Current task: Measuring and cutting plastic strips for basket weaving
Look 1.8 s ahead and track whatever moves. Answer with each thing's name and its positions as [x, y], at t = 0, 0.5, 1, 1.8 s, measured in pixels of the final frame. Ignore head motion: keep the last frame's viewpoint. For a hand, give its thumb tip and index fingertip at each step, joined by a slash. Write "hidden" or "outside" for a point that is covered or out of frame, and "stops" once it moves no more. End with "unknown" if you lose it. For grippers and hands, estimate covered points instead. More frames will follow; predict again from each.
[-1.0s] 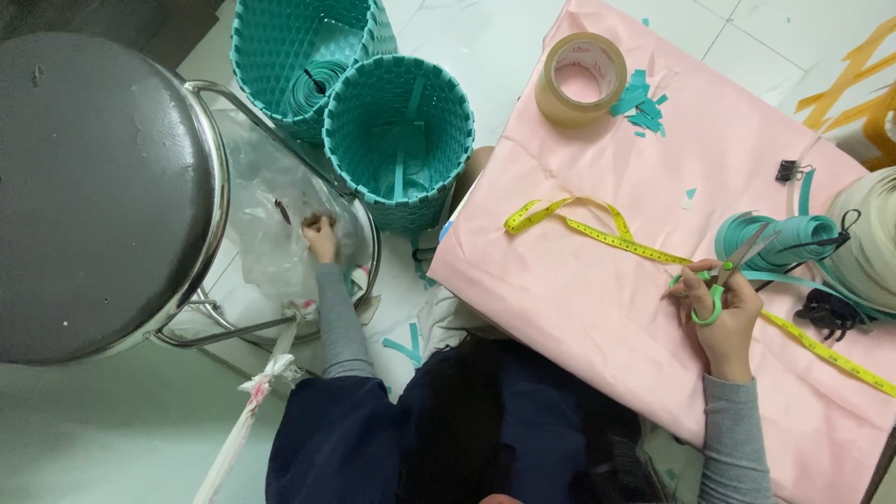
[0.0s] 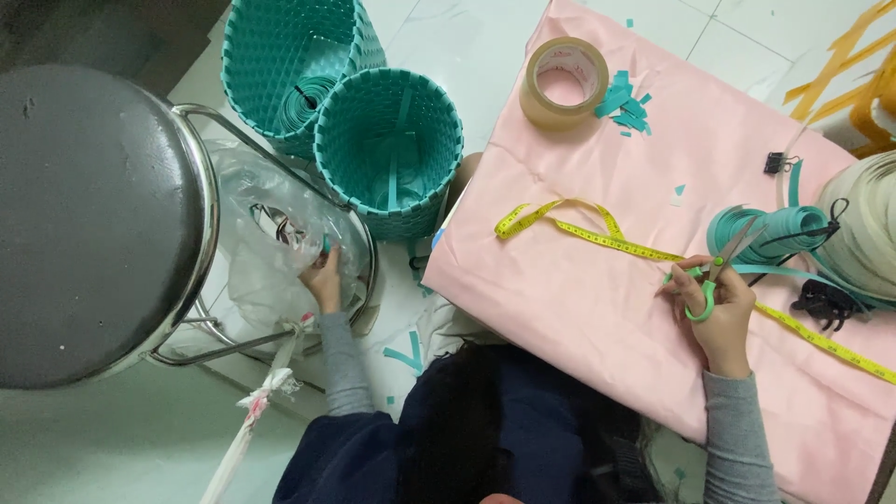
short teal plastic strip scrap: [326, 244] [351, 238] [354, 240] [345, 252]
left hand: [335, 248]/[331, 246] [362, 244]/[349, 241] [369, 242]/[350, 238] [350, 255]/[346, 253]

